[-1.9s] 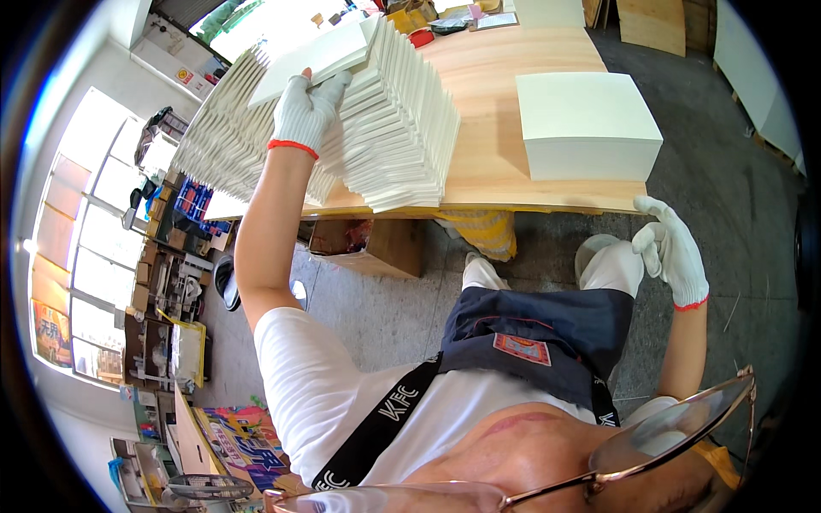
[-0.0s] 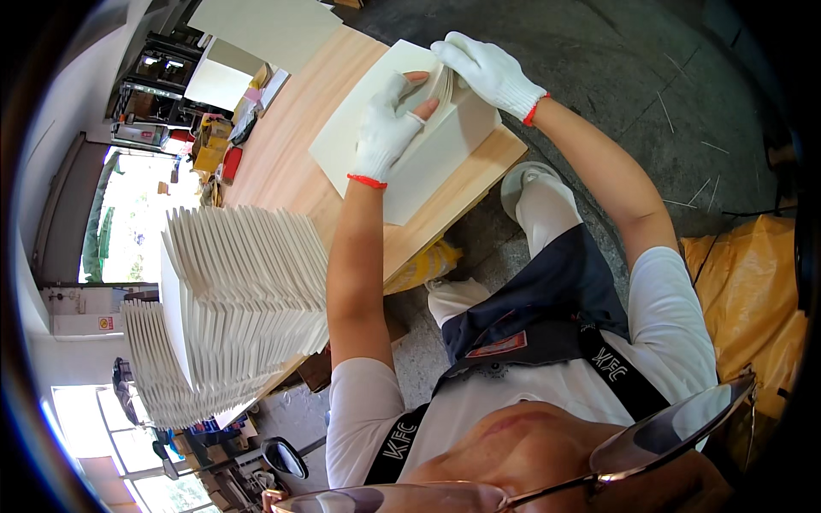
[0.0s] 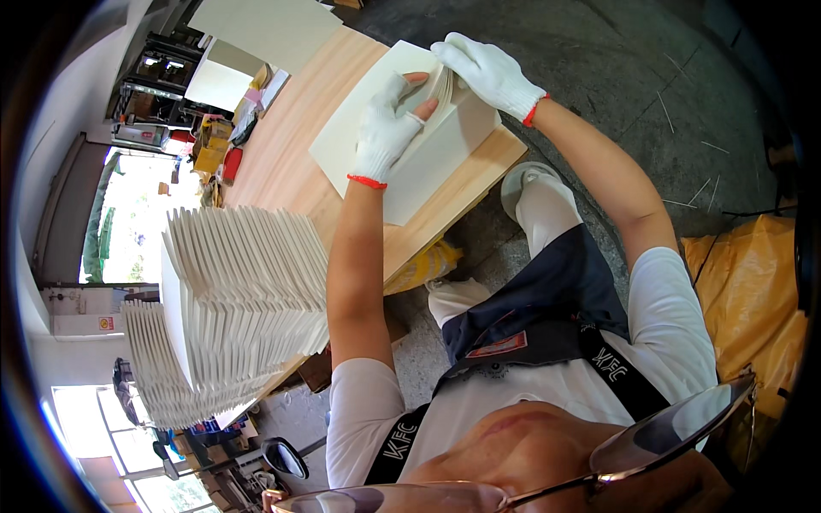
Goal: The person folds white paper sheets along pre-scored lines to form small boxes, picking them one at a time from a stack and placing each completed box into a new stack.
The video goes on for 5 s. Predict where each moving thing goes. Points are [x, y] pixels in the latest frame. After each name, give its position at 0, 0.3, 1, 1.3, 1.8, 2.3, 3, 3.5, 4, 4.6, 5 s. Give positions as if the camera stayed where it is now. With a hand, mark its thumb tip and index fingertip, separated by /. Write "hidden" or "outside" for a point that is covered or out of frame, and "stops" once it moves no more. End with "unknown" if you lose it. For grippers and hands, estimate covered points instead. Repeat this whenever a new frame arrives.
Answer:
left hand: [433, 102]/[423, 76] [429, 98]/[420, 70] [425, 100]/[430, 73] [421, 95]/[423, 66] [439, 109]/[429, 85] [436, 107]/[429, 75] [436, 97]/[424, 59] [422, 92]/[429, 74] stops
right hand: [438, 51]/[449, 60] [439, 56]/[445, 58] [436, 59]/[447, 62] [462, 67]/[480, 73] [440, 58]/[449, 64] [444, 57]/[450, 61] [442, 58]/[454, 67] [454, 73]/[470, 64] [446, 57]/[449, 59] stops

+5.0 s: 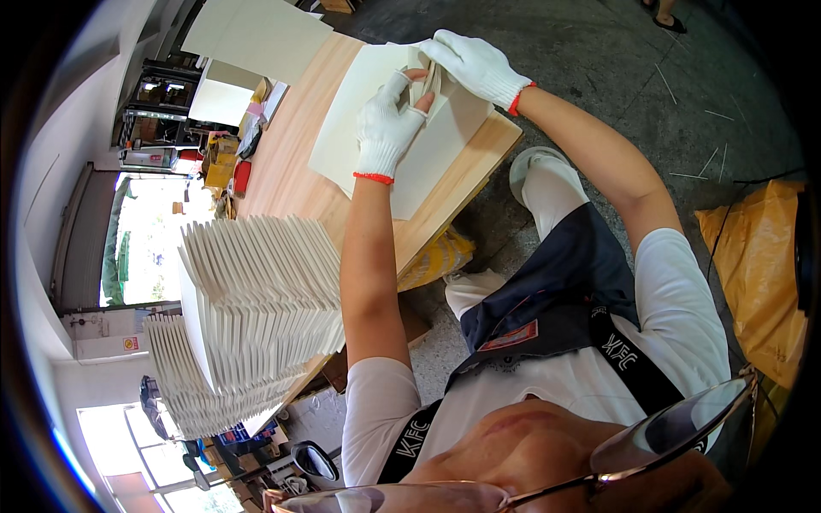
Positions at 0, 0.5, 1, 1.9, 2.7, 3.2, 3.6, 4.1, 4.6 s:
bunch of white paper sheets: [369, 114] [370, 114] [368, 115] [359, 200] [181, 305] [186, 312] stops
left hand: [426, 98]/[418, 76] [428, 98]/[422, 77] [423, 96]/[410, 59] [351, 273]/[343, 246] [179, 327]/[191, 307] [305, 328]/[267, 289] [408, 99]/[409, 91] [410, 96]/[412, 79] [420, 98]/[411, 74]
right hand: [431, 51]/[431, 49] [430, 50]/[439, 54] [434, 34]/[443, 52] [523, 82]/[494, 112] [537, 126]/[509, 143] [514, 95]/[497, 109] [445, 79]/[468, 70] [416, 47]/[422, 57] [423, 49]/[422, 47]

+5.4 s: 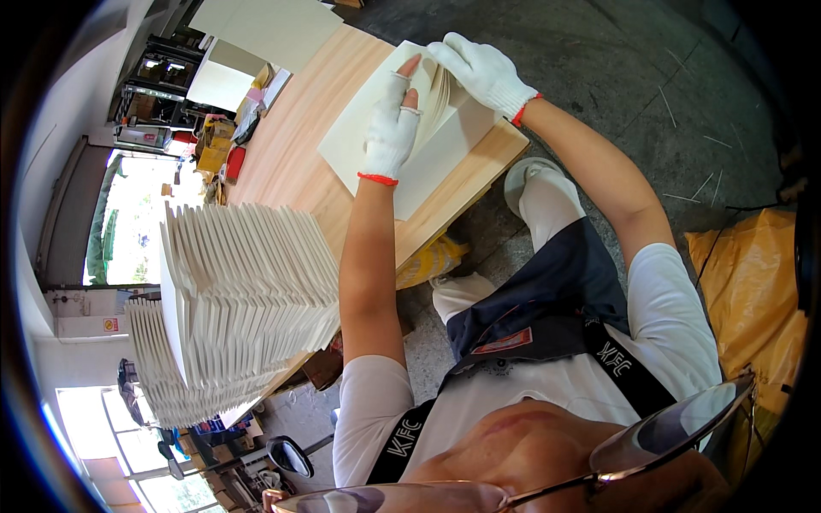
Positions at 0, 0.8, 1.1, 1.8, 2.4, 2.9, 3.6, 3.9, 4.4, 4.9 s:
left hand: [421, 90]/[420, 65] [430, 97]/[434, 73] [425, 97]/[429, 73] [439, 104]/[436, 78] [442, 100]/[439, 66] [426, 98]/[430, 82] [434, 95]/[426, 69] [440, 106]/[435, 86] [437, 99]/[434, 77] [446, 110]/[439, 85]
right hand: [436, 57]/[440, 54] [435, 63]/[435, 56] [468, 78]/[491, 77] [451, 62]/[453, 63] [465, 62]/[499, 65] [428, 58]/[449, 61] [446, 56]/[450, 56] stops

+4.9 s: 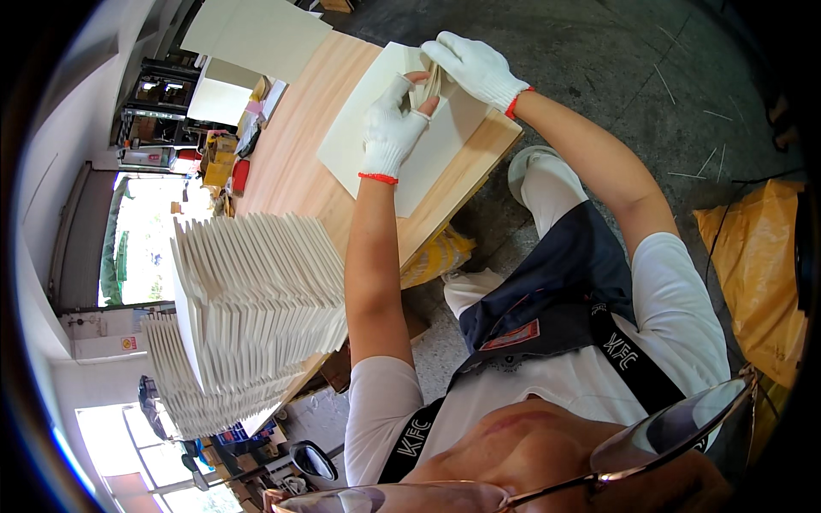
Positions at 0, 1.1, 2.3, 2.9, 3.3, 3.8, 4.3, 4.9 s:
left hand: [436, 106]/[426, 82] [429, 102]/[420, 80] [429, 95]/[422, 71] [421, 87]/[415, 65] [432, 100]/[426, 78] [424, 91]/[431, 75] [422, 88]/[427, 78] [436, 98]/[426, 84]

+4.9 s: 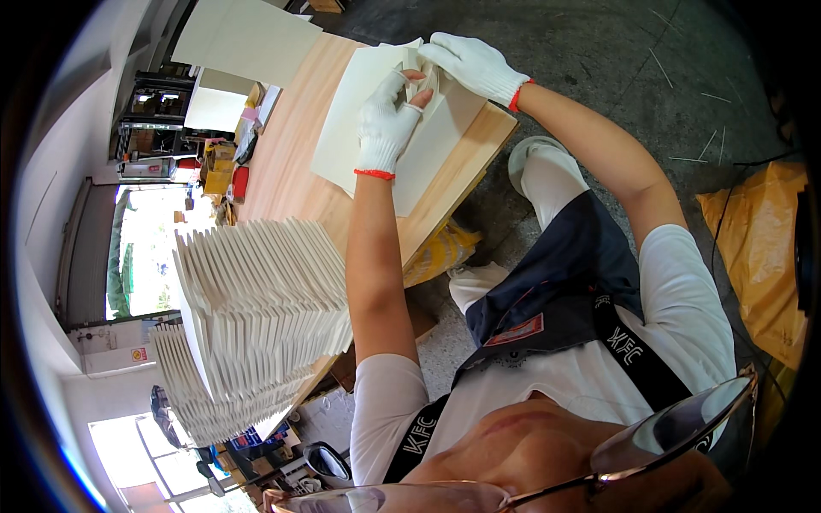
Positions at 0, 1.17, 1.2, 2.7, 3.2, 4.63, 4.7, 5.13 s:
bunch of white paper sheets: [368, 115] [367, 117] [367, 116] [368, 117] [424, 142] [184, 319] stops
left hand: [428, 95]/[418, 81] [425, 96]/[418, 79] [425, 94]/[419, 78] [423, 92]/[404, 52] [390, 228]/[411, 203] [267, 462]/[217, 424] [339, 496]/[273, 465] [428, 494]/outside
right hand: [429, 53]/[434, 56] [423, 58]/[430, 59] [424, 57]/[431, 58] [417, 53]/[427, 86] [489, 82]/[480, 90] [521, 120]/[509, 140] [521, 117]/[508, 136] [524, 130]/[511, 144]

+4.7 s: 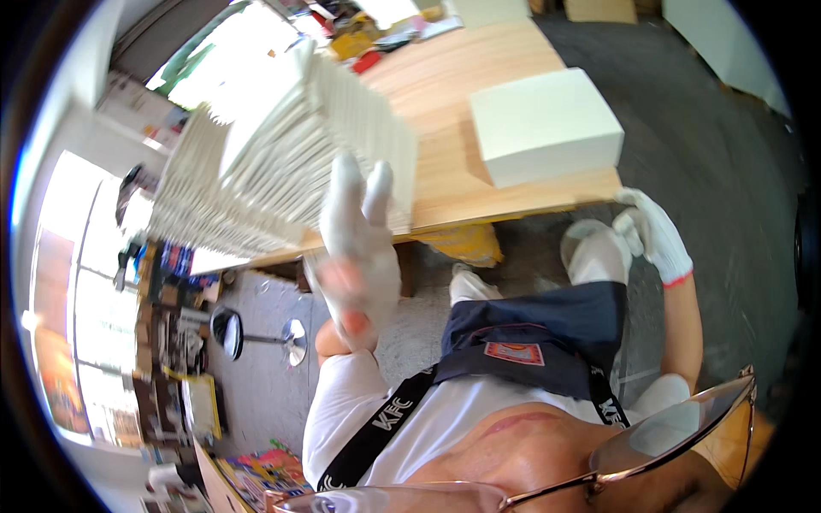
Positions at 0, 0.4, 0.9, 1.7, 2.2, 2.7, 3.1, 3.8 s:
left hand: [337, 333]/[326, 244] [442, 381]/[444, 358] [556, 136]/[566, 139] [575, 120]/[585, 112] [584, 128]/[587, 107] [582, 127]/[586, 113] [584, 123]/[590, 105] [581, 119]/[591, 103]
right hand: [635, 194]/[615, 199] [631, 204]/[613, 206] [631, 122]/[634, 129] [600, 91]/[605, 107] [608, 103]/[604, 97] [608, 110]/[601, 98] stops

